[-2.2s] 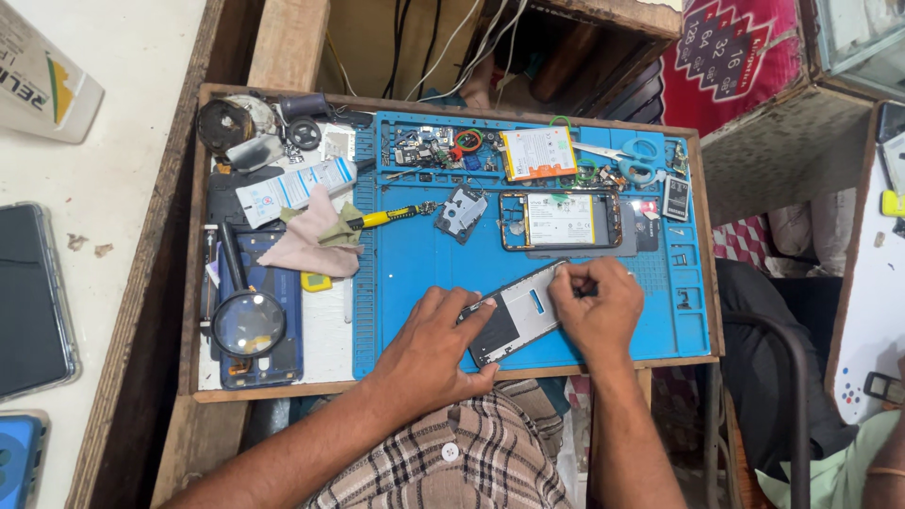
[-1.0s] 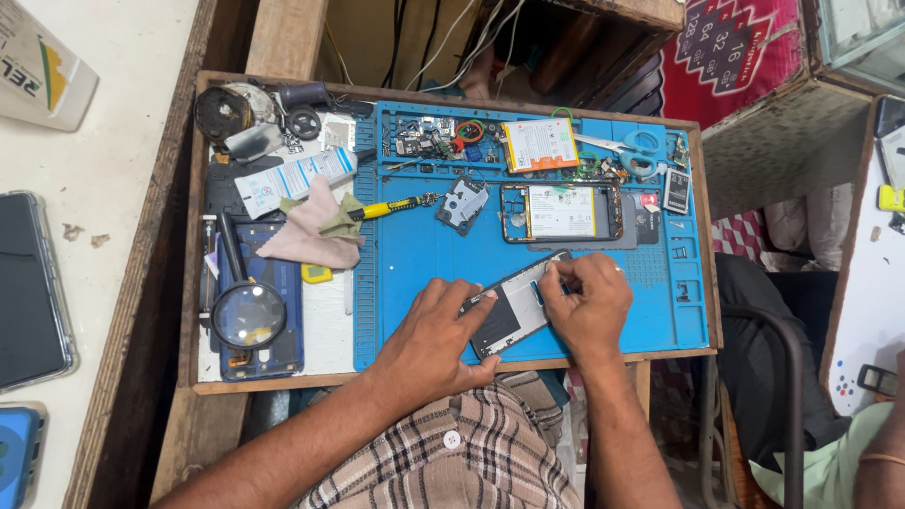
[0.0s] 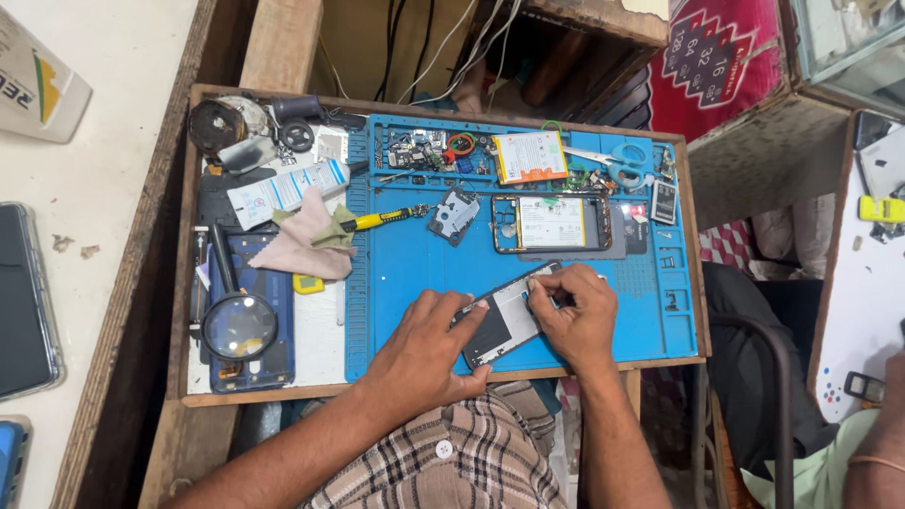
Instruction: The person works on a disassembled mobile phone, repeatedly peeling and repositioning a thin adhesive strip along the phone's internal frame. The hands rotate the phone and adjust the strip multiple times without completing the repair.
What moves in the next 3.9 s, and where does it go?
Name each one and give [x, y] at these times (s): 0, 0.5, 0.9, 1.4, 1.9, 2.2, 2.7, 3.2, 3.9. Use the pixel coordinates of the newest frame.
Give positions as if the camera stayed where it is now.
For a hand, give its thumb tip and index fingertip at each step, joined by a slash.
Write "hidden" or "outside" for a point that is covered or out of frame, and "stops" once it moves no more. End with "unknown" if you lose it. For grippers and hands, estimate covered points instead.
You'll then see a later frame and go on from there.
black and silver phone frame: [512, 315] [513, 314] [490, 309] [484, 306] [487, 313] [488, 314] [488, 311] stops
left hand: [482, 373]/[479, 304] [483, 374]/[480, 306] [445, 359]/[460, 288] [510, 343]/[520, 277] [514, 350]/[513, 288] [515, 348]/[511, 291] [515, 349]/[505, 296] [515, 346]/[506, 293] [507, 343]/[500, 295]
right hand: [532, 283]/[539, 282] [560, 267]/[569, 268] [567, 273]/[569, 268] [552, 274]/[553, 264] stops

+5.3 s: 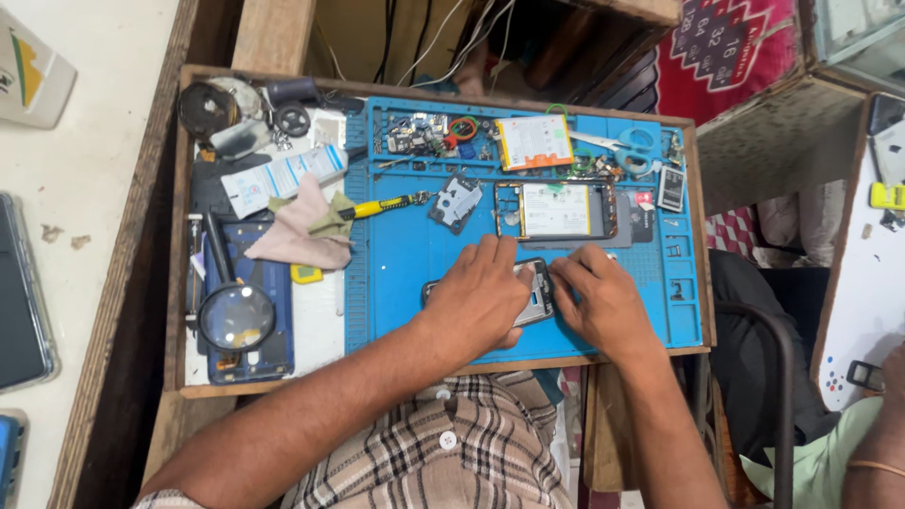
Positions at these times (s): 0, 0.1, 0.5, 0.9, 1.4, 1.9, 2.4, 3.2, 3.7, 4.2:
black and silver phone frame: [489, 300] [488, 299] [491, 301] [492, 303] [491, 307] [489, 305] [493, 302] [505, 309] [490, 316] [484, 317]
left hand: [507, 335]/[514, 275] [506, 333]/[511, 275] [513, 337]/[522, 271] [514, 339]/[524, 280] [510, 342]/[522, 283] [509, 340]/[521, 283] [512, 339]/[525, 279] [522, 353]/[545, 234] [515, 288]/[503, 271] [509, 287]/[504, 270]
right hand: [556, 285]/[553, 267] [560, 307]/[557, 289] [564, 316]/[565, 302] [555, 272]/[552, 255] [548, 268]/[545, 256] [547, 270]/[547, 256] [564, 315]/[564, 298] [565, 296]/[568, 285] [574, 284]/[575, 273] [549, 280]/[551, 266]

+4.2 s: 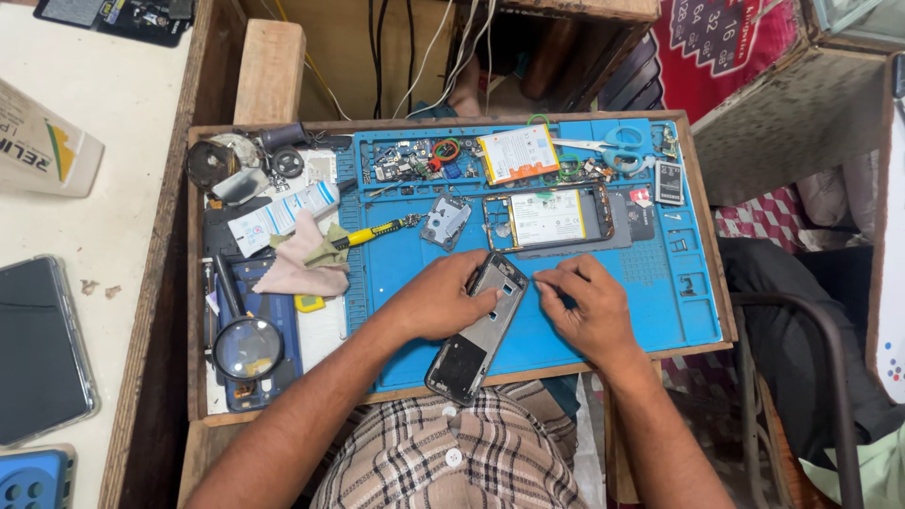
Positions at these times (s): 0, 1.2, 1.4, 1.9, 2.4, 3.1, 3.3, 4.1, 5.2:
left hand: [498, 297]/[495, 281] [497, 296]/[498, 273] [496, 295]/[495, 276] [496, 293]/[492, 274] [498, 298]/[495, 264] [499, 296]/[485, 265] [499, 297]/[486, 264] [500, 299]/[486, 261] [500, 303]/[485, 269]
right hand: [540, 287]/[539, 274] [535, 286]/[536, 276] [536, 286]/[537, 276] [534, 287]/[532, 278] [531, 285]/[533, 275] [532, 298]/[532, 287] [536, 290]/[538, 279] [527, 301]/[530, 291] [536, 292]/[535, 287]

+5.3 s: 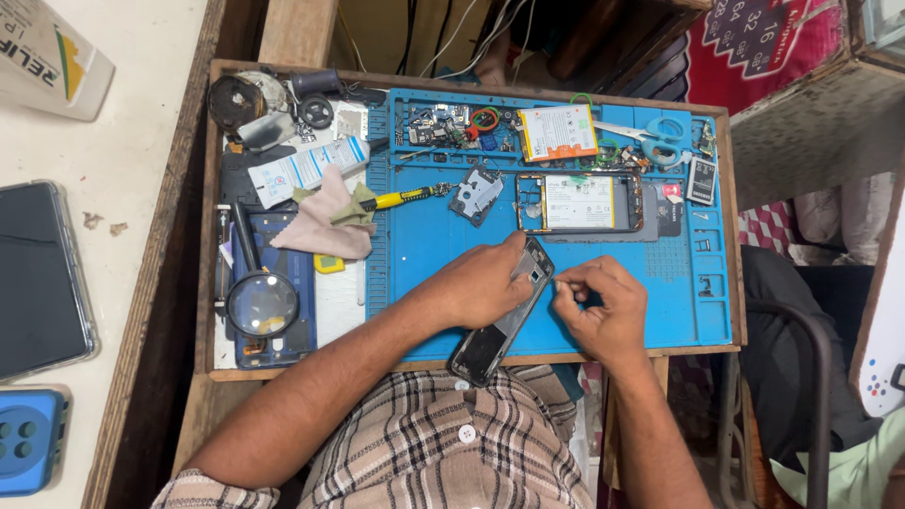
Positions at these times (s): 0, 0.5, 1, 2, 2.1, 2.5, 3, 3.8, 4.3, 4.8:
right hand: [559, 283]/[561, 276] [557, 279]/[559, 272] [561, 282]/[563, 277] [555, 293]/[557, 282] [563, 284]/[566, 275] [557, 289]/[559, 280] [556, 290]/[559, 282] [552, 304]/[552, 295] [559, 285]/[565, 279] [559, 284]/[562, 277]

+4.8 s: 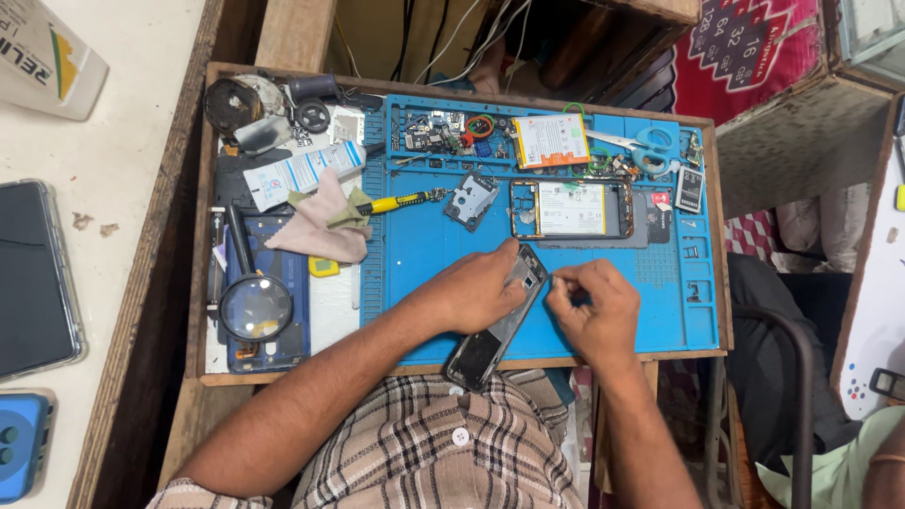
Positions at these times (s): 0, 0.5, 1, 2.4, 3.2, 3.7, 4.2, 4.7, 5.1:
black and silver phone frame: [495, 318] [494, 316] [497, 314] [449, 332] stops
left hand: [519, 289]/[505, 264] [519, 287]/[505, 250] [516, 285]/[502, 259] [442, 301]/[433, 251] [442, 299]/[431, 247] [440, 299]/[424, 247] stops
right hand: [554, 282]/[557, 275] [539, 310]/[540, 301] [547, 308]/[549, 299] [460, 281]/[459, 268] [458, 278]/[456, 266] [465, 300]/[461, 289] [457, 272]/[456, 257] [458, 281]/[455, 267] [450, 266]/[448, 253]

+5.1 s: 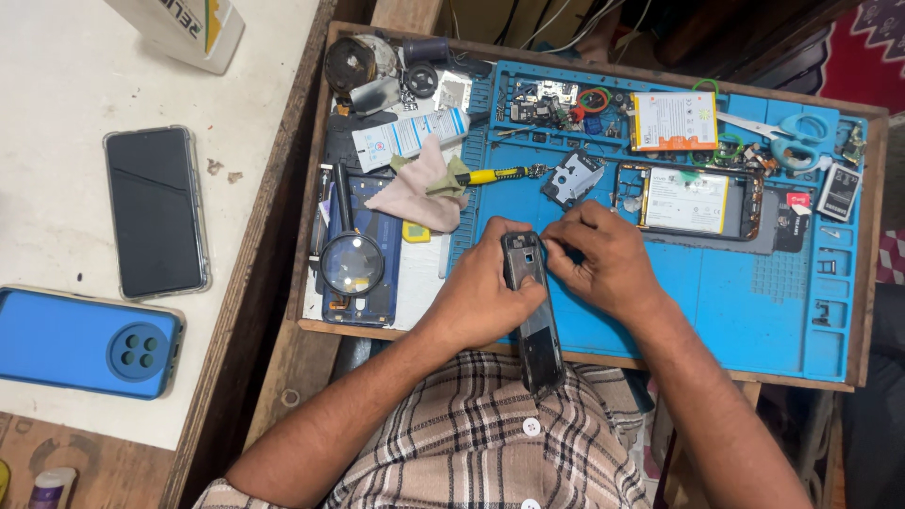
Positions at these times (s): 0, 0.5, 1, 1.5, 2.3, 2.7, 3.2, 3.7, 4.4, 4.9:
right hand: [546, 251]/[547, 237] [554, 263]/[552, 249] [555, 261]/[554, 246] [556, 252]/[557, 238] [556, 245]/[556, 233] [553, 249]/[552, 237] [555, 246]/[554, 234] [558, 268]/[556, 254] [563, 296]/[561, 283] [564, 296]/[562, 281]

